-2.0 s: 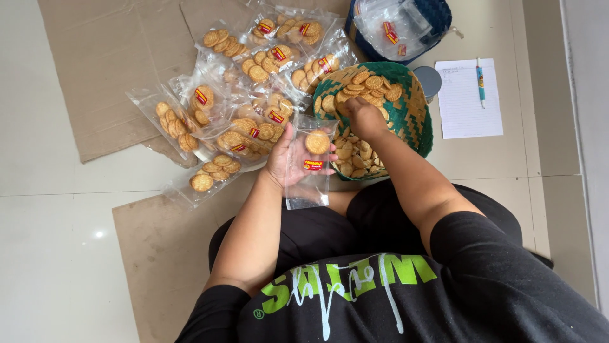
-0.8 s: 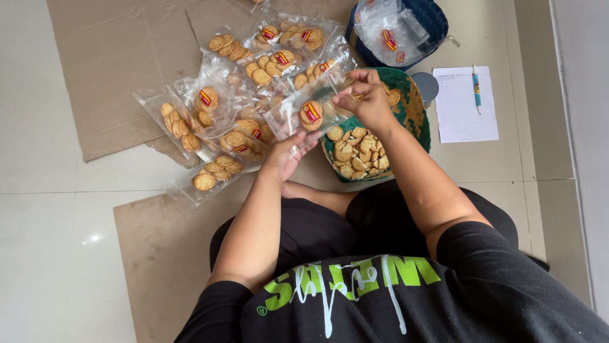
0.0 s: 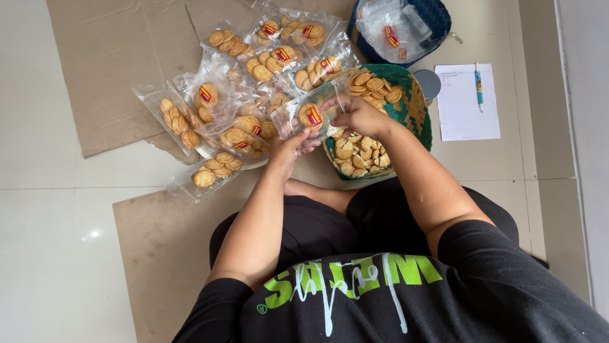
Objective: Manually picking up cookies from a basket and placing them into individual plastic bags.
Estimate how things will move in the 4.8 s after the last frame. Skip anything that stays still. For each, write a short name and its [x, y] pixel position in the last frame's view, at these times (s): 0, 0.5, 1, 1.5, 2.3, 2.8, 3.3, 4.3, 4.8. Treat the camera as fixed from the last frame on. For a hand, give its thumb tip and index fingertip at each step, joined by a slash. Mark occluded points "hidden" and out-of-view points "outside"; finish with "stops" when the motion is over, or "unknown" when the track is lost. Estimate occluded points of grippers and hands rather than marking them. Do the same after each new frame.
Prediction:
clear plastic bag with red label: [310, 113] [310, 115] [310, 116] [309, 115] [309, 115] [307, 116] [298, 109] stops
round golden cookie: [315, 117] [314, 119] [313, 120] [311, 123] [311, 125] [310, 126] [300, 121] [302, 126] [301, 126]
round golden cookie: hidden hidden hidden hidden hidden hidden hidden [382, 95] [368, 73]
left hand: [308, 129]/[304, 125] [309, 129]/[307, 129] [305, 129]/[301, 124] [308, 131]/[304, 129] [306, 128]/[300, 122] [305, 127]/[300, 124] [295, 125]/[293, 119] [299, 124]/[293, 128] [293, 129]/[290, 121]
right hand: [333, 123]/[323, 106] [334, 125]/[323, 110] [332, 127]/[321, 110] [331, 127]/[322, 110] [327, 128]/[320, 113] [324, 127]/[320, 113] [355, 79]/[348, 67] [381, 106]/[382, 92] [376, 74]/[379, 69]

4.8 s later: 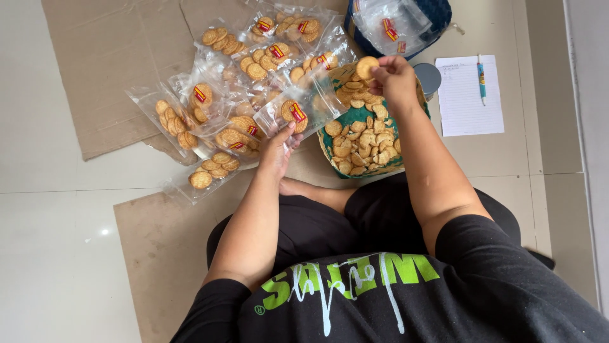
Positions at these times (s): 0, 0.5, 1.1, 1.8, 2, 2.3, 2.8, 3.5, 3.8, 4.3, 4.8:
round golden cookie: [367, 68] [339, 81] [321, 121] [316, 114] [313, 113] [314, 116] [316, 117] [316, 117] [317, 121] [319, 118] [325, 111]
round golden cookie: hidden hidden hidden hidden hidden [381, 90] [368, 76] [341, 84] [333, 106] [319, 102] [323, 93]
left hand: [291, 127]/[288, 118] [292, 127]/[291, 121] [298, 126]/[290, 120] [294, 126]/[288, 115] [290, 126]/[286, 116] [293, 124]/[286, 118] [292, 130]/[289, 119] [295, 125]/[288, 120] [297, 127]/[290, 120] [300, 128]/[293, 122] [306, 131]/[299, 123]
right hand: [375, 68]/[378, 63] [346, 79]/[351, 71] [317, 116]/[311, 108] [343, 85]/[340, 83] [394, 78]/[392, 79] [381, 92]/[382, 83] [369, 78]/[374, 72] [343, 81]/[350, 71] [339, 100]/[336, 90] [322, 114]/[325, 89] [331, 106]/[335, 84]

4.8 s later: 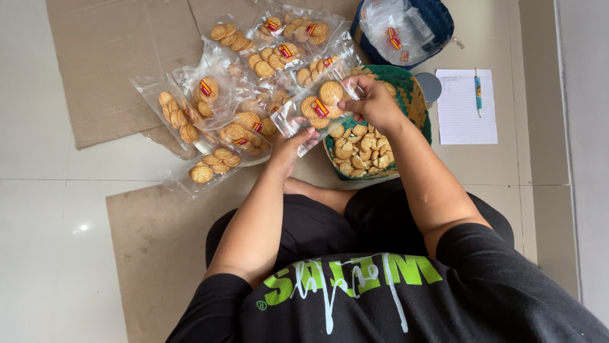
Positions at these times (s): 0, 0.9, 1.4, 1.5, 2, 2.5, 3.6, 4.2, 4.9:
clear plastic bag with red label: [316, 108] [325, 167] [296, 140] [294, 140] [298, 138] [301, 143] [308, 138] [305, 141] [334, 152]
round golden cookie: hidden hidden hidden hidden hidden hidden hidden [350, 84] [368, 103]
left hand: [313, 128]/[306, 120] [331, 153]/[334, 139] [283, 126]/[276, 118] [282, 127]/[276, 119] [284, 130]/[279, 123] [291, 135]/[285, 129] [302, 135]/[295, 127] [304, 136]/[298, 124] [338, 155]/[336, 136]
right hand: [338, 105]/[343, 84] [349, 144]/[345, 129] [393, 172]/[393, 158] [389, 173]/[392, 165] [386, 173]/[386, 167] [382, 177]/[381, 173] [343, 98]/[349, 92] [353, 85]/[355, 85] [376, 103]/[379, 94]

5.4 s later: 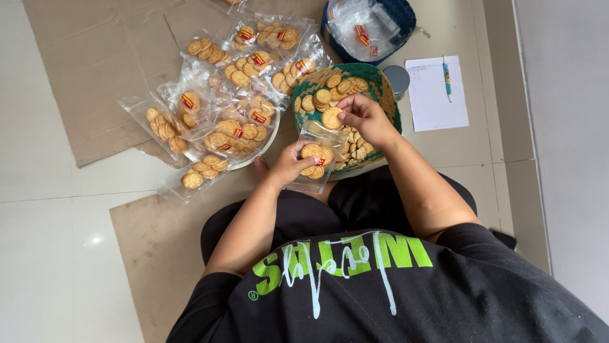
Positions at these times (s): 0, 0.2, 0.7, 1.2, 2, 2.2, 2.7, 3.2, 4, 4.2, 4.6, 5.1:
clear plastic bag with red label: [317, 158] [316, 160] [317, 160] [316, 163] [312, 171] [311, 161] [304, 151] [300, 150] [307, 162] [308, 164] [307, 168] [308, 169]
round golden cookie: [333, 118] [334, 123] [328, 142] [328, 151] [327, 166] [321, 154] [313, 141] [310, 139] [317, 153] [318, 156] [319, 160] [319, 162]
round golden cookie: hidden hidden hidden hidden hidden hidden [337, 87] [330, 90] [322, 118] [322, 121] [313, 143] [310, 148]
left hand: [319, 162]/[317, 143] [318, 162]/[317, 143] [317, 162]/[317, 144] [317, 166]/[318, 147] [318, 170]/[319, 152] [313, 159]/[315, 144] [305, 147]/[304, 136] [304, 145]/[301, 132] [314, 159]/[310, 144] [315, 162]/[312, 146] [316, 164]/[313, 152] [316, 169]/[314, 152]
right hand: [338, 117]/[338, 106] [340, 121]/[338, 112] [330, 134]/[327, 133] [330, 153]/[327, 148] [327, 163]/[324, 157] [333, 115]/[334, 115] [331, 101]/[334, 96] [333, 88]/[336, 81] [324, 119]/[329, 108] [323, 121]/[325, 111] [320, 141]/[317, 136] [315, 150]/[313, 139]

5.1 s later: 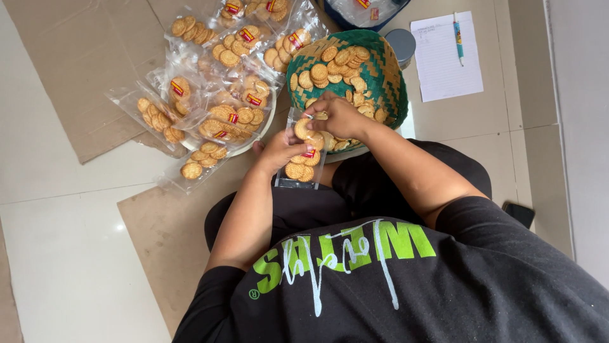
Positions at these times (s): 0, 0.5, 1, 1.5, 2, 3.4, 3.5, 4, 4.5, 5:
clear plastic bag with red label: [304, 151] [303, 151] [302, 149] [280, 129] [281, 128] [279, 134] [274, 132] [268, 126] [283, 136] [292, 144]
round golden cookie: [304, 129] [299, 133] [297, 140] hidden hidden hidden hidden hidden hidden hidden
left hand: [313, 149]/[310, 131] [310, 149]/[308, 132] [312, 146]/[308, 131] [277, 117]/[276, 109] [273, 118]/[272, 110] [271, 122]/[270, 116] [266, 121]/[266, 117] [257, 116]/[256, 112] [284, 129]/[277, 113] [299, 142]/[295, 121]
right hand: [309, 130]/[307, 118] [309, 133]/[304, 121] [312, 140]/[311, 131] [360, 77]/[360, 72] [312, 131]/[306, 116] [316, 124]/[311, 103] [319, 123]/[314, 103] [330, 113]/[332, 107] [330, 116]/[329, 109] [303, 102]/[306, 86]

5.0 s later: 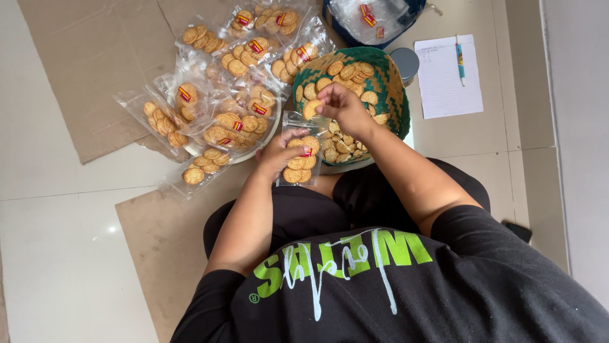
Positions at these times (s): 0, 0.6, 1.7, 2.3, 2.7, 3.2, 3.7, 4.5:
clear plastic bag with red label: [301, 151] [303, 153] [306, 156] [311, 153] [310, 151] [319, 158] [322, 151] [318, 155]
round golden cookie: [312, 110] [307, 133] [306, 137] hidden hidden hidden hidden hidden
left hand: [308, 149]/[305, 129] [307, 154]/[306, 139] [307, 143]/[306, 133] [310, 137]/[311, 134] [300, 132]/[301, 126] stops
right hand: [314, 110]/[317, 96] [313, 129]/[313, 123] [316, 139]/[316, 126] [316, 133]/[314, 120] [299, 129]/[301, 122] [299, 133]/[302, 128] [308, 124]/[313, 122] [305, 127]/[310, 124]

